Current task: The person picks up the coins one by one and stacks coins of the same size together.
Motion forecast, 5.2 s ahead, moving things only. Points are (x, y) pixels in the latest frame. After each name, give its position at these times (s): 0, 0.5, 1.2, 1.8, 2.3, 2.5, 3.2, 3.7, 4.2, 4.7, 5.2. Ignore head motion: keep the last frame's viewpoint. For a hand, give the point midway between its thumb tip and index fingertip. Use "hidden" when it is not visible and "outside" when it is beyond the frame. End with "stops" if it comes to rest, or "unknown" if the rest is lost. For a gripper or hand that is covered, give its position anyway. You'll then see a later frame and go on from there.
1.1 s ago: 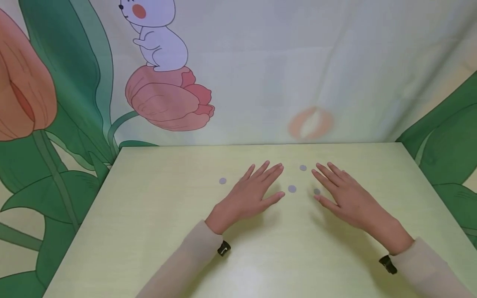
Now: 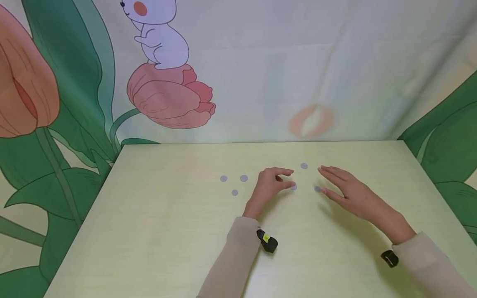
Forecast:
silver coin: (294, 187) (294, 187) (294, 187) (292, 187) (291, 187) (290, 189) (282, 196) (275, 201) (271, 202) stops
left hand: (282, 175) (283, 178) (278, 180) (279, 181) (279, 183) (279, 184) (270, 190) (262, 197) stops
right hand: (306, 177) (303, 181) (285, 182) (284, 182) (284, 183) (283, 185) (276, 191) (270, 193) (266, 196) stops

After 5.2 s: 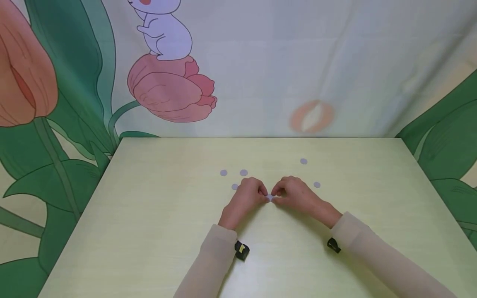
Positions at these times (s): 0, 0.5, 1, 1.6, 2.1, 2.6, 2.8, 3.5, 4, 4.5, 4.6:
silver coin: (244, 172) (244, 172) (244, 172) (244, 172) (244, 172) (242, 172) (243, 172) (245, 170) (256, 180) (268, 193) (269, 194)
left hand: (259, 193) (259, 193) (250, 179) (236, 167) (239, 170) (237, 170) (237, 169) (240, 168) (250, 178) (260, 189) (261, 190)

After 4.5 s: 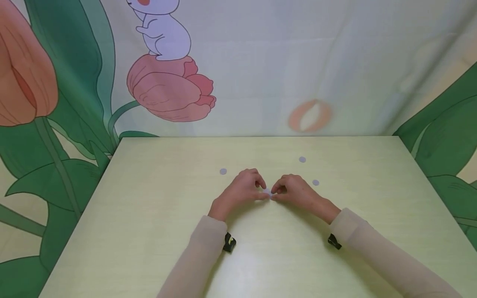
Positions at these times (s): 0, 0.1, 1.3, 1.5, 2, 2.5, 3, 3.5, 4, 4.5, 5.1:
right hand: (263, 191) (263, 191) (265, 192) (265, 192) (266, 193) (269, 189) (292, 159) (294, 155) (292, 157) stops

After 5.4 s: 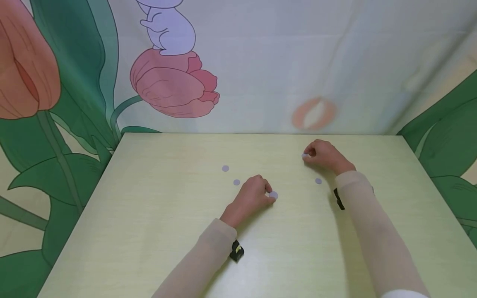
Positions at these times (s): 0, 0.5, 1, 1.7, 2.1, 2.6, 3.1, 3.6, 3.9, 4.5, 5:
silver coin: (305, 156) (307, 156) (301, 164) (286, 190) stops
left hand: (264, 192) (263, 191) (263, 192) (263, 192) (263, 192) (264, 192) (264, 192) (261, 188) (234, 172) (220, 166) (224, 166)
right hand: (293, 156) (295, 156) (289, 163) (276, 186) (274, 188) (276, 188) (275, 186) stops

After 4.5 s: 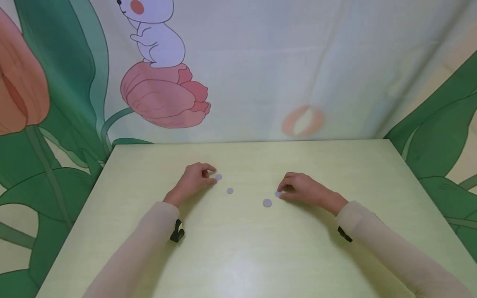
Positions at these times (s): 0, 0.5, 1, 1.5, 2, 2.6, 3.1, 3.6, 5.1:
silver coin: (218, 177) (219, 177) (219, 177) (218, 176) (226, 174) (267, 179) (276, 184) (276, 186) (278, 189)
left hand: (213, 174) (217, 174) (217, 174) (217, 174) (223, 173) (258, 179) (266, 183) stops

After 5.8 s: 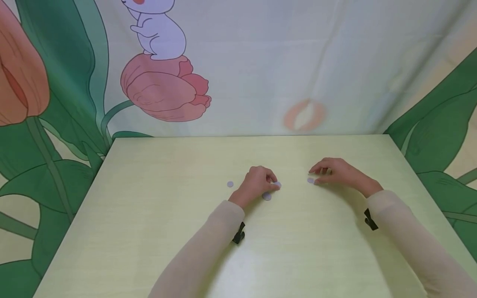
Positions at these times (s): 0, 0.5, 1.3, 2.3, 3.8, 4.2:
small silver coin: (310, 180) (310, 180) (312, 180) (300, 184) (286, 194) (288, 194)
right hand: (299, 175) (299, 178) (299, 178) (289, 182) (275, 189) (276, 189)

